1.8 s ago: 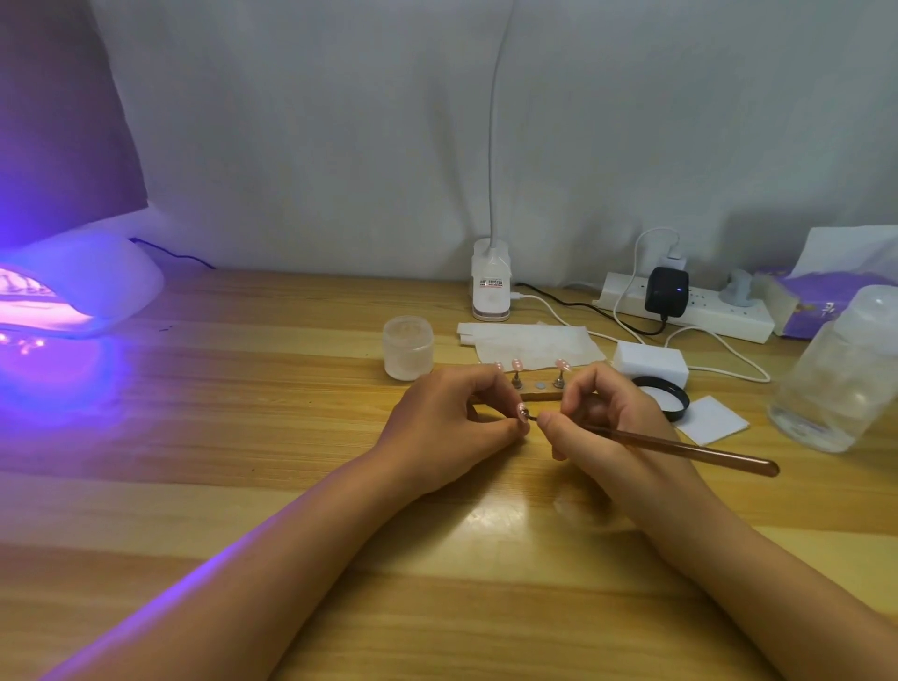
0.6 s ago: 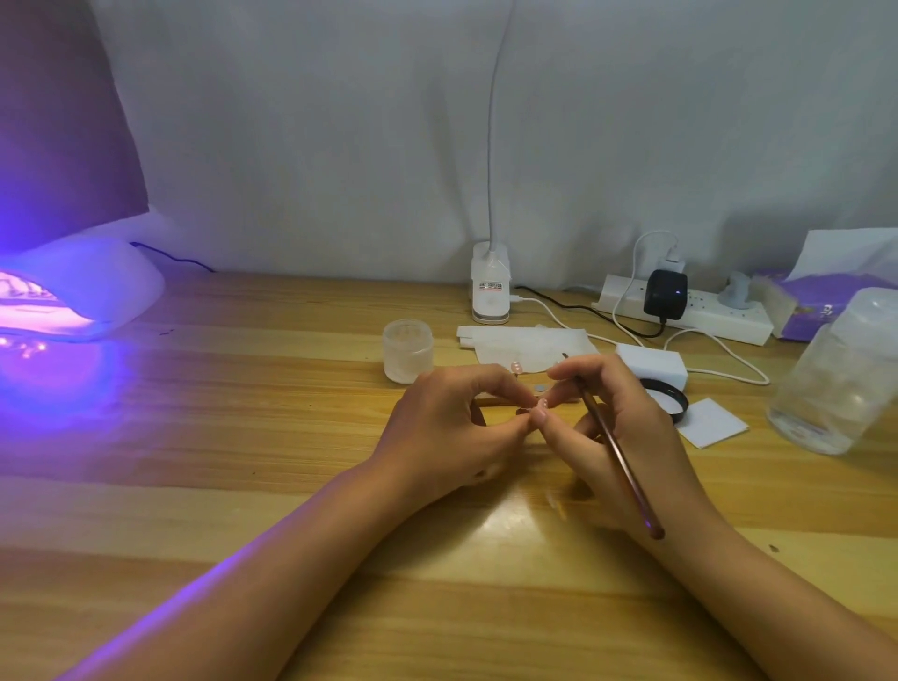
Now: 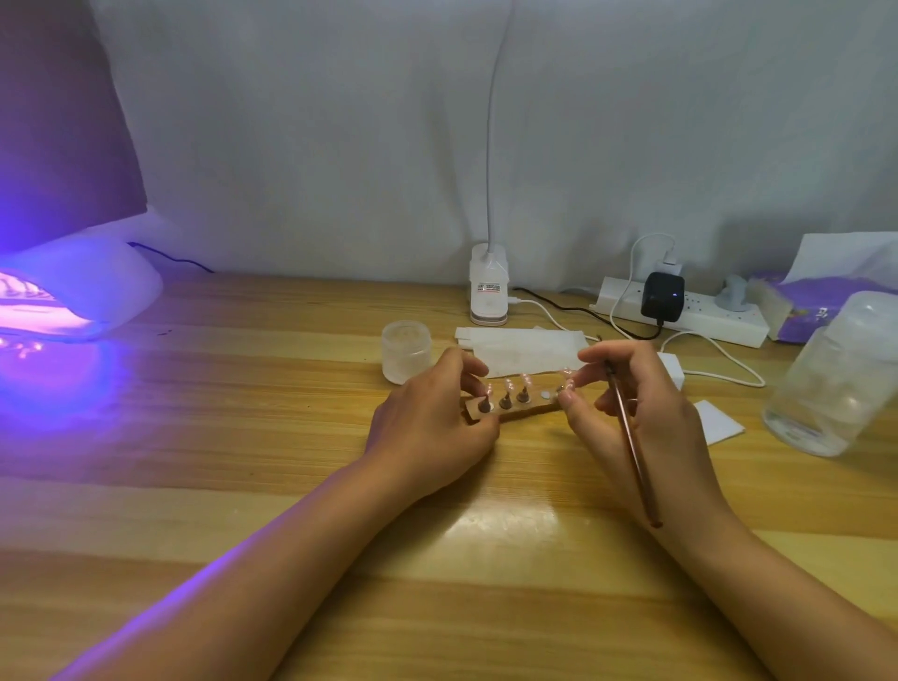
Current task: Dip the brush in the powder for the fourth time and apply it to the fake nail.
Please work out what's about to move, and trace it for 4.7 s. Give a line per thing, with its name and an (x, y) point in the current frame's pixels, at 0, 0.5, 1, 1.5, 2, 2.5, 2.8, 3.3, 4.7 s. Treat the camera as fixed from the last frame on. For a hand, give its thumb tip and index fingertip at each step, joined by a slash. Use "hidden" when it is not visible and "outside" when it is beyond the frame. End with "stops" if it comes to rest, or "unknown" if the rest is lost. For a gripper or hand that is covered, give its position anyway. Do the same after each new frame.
rose-gold nail brush: (630, 438) (622, 442) (615, 437) (629, 425) (604, 446) (609, 452) (650, 426) (660, 436) (657, 431)
pink fake nail on a metal peg: (567, 382) (567, 395) (556, 401) (548, 392) (531, 370) stops
pink fake nail on a metal peg: hidden hidden (582, 397) (583, 395) (548, 414) (537, 413) (531, 413) (529, 423) (525, 422)
left hand: (500, 409)/(490, 368) (507, 425)/(501, 374) (506, 422)/(496, 371) (495, 413)/(484, 377) (509, 403)/(492, 374) (530, 426)/(529, 415) (529, 419)/(536, 417) (531, 431)/(535, 426) (528, 435)/(526, 429)
right hand: (555, 394)/(578, 351) (559, 404)/(571, 361) (556, 409)/(571, 357) (577, 399)/(591, 358) (534, 417)/(553, 366) (528, 399)/(548, 365) (572, 373)/(573, 363) (544, 399)/(560, 407) (543, 401)/(561, 411)

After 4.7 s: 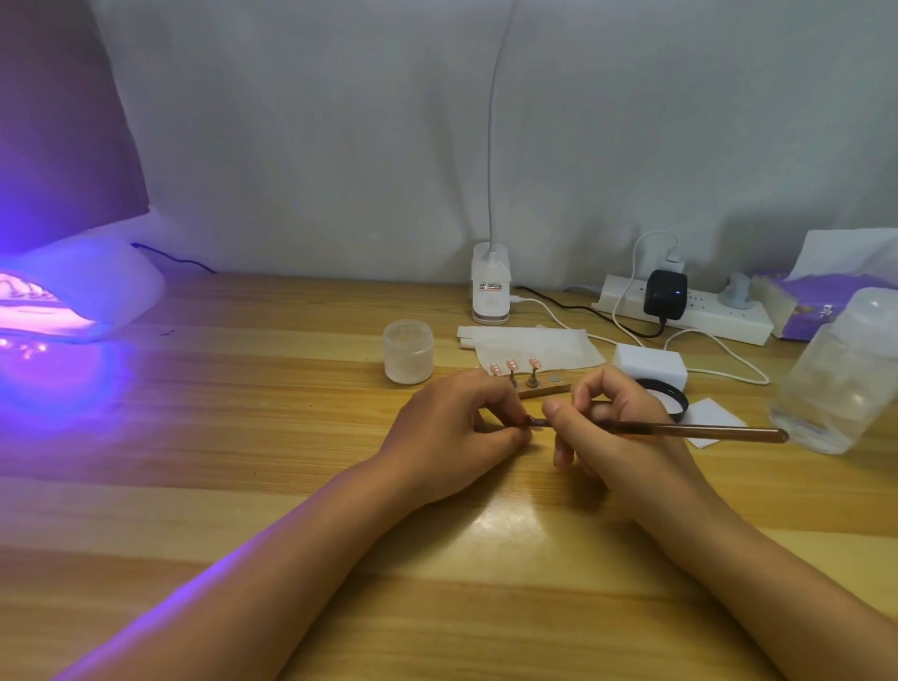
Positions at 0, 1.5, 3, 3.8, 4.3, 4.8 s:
rose-gold nail brush: (659, 430) (666, 447) (662, 447) (660, 439) (682, 434) (702, 411)
right hand: (546, 399)/(564, 409) (541, 409)/(561, 410) (536, 417)/(556, 425) (540, 407)/(555, 410) (587, 365)/(590, 381) (648, 398)/(695, 363)

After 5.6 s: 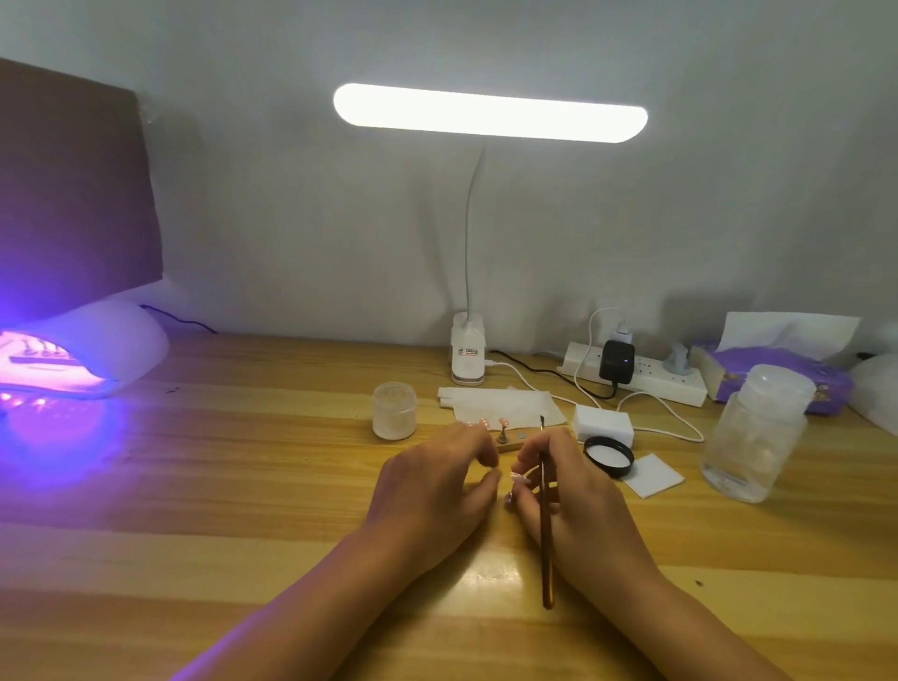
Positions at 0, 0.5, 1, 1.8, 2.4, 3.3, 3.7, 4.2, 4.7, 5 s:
rose-gold nail brush: (544, 514) (557, 433) (567, 443) (611, 481) (630, 485) (662, 487) (600, 473) (552, 440) stops
wooden fake nail display stand: (501, 447) (486, 446) (482, 445) (487, 441) (492, 437) (492, 437) (492, 437) (483, 445) (788, 489) outside
pink fake nail on a metal peg: (502, 427) (503, 430) (502, 427) (503, 426) (504, 424) (504, 424) (504, 424) (500, 427) (791, 468) outside
pink fake nail on a metal peg: (516, 483) (528, 424) (521, 423) (521, 422) (521, 421) (521, 421) (521, 421) (515, 423) (819, 476) outside
small frosted jar: (394, 411) (394, 411) (394, 411) (515, 455) (524, 487) (491, 395) (408, 415) stops
black jar lid: (608, 455) (608, 455) (590, 455) (565, 454) (546, 468) (510, 376) (410, 393) (402, 395) stops
left hand: (502, 472)/(497, 463) (461, 445)/(452, 423) (459, 437)/(443, 409) (529, 487)/(511, 428) (557, 520)/(535, 449) (517, 408)/(479, 351) (422, 415)/(377, 385) (456, 452)/(456, 433) (688, 510)/(697, 478) (897, 542)/(886, 526)
right hand: (510, 485)/(518, 462) (529, 412)/(545, 389) (538, 434)/(565, 395) (537, 487)/(575, 421) (555, 487)/(557, 430) (619, 407)/(582, 417) (564, 454)/(558, 429) (572, 452)/(534, 404) outside outside

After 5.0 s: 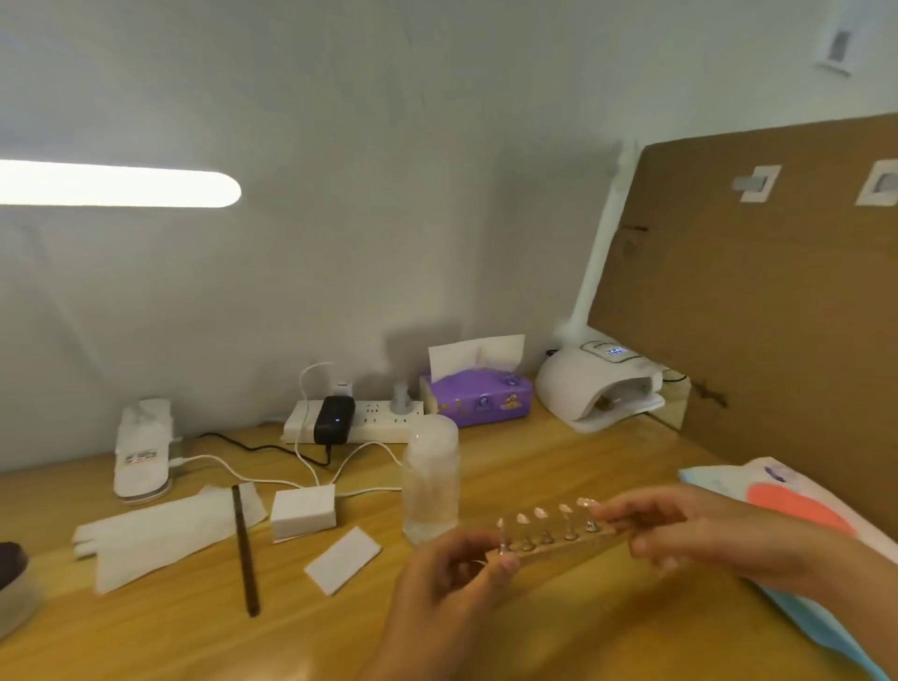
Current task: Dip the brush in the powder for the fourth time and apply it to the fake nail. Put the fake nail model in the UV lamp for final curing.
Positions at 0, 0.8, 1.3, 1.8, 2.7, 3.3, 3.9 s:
wooden fake nail display stand: (553, 543) (651, 412) (633, 403) (611, 404) stops
pink fake nail on a metal peg: (567, 517) (657, 402) hidden hidden hidden hidden hidden
left hand: (517, 569)/(514, 552) (565, 528)/(557, 538) (554, 509)/(544, 521) (552, 507)/(539, 514) stops
right hand: (626, 554)/(586, 524) (667, 415)/(671, 423) (645, 412)/(647, 420) (656, 388)/(655, 384) (627, 376)/(633, 362) (613, 411)/(621, 413) (625, 403)/(626, 397)

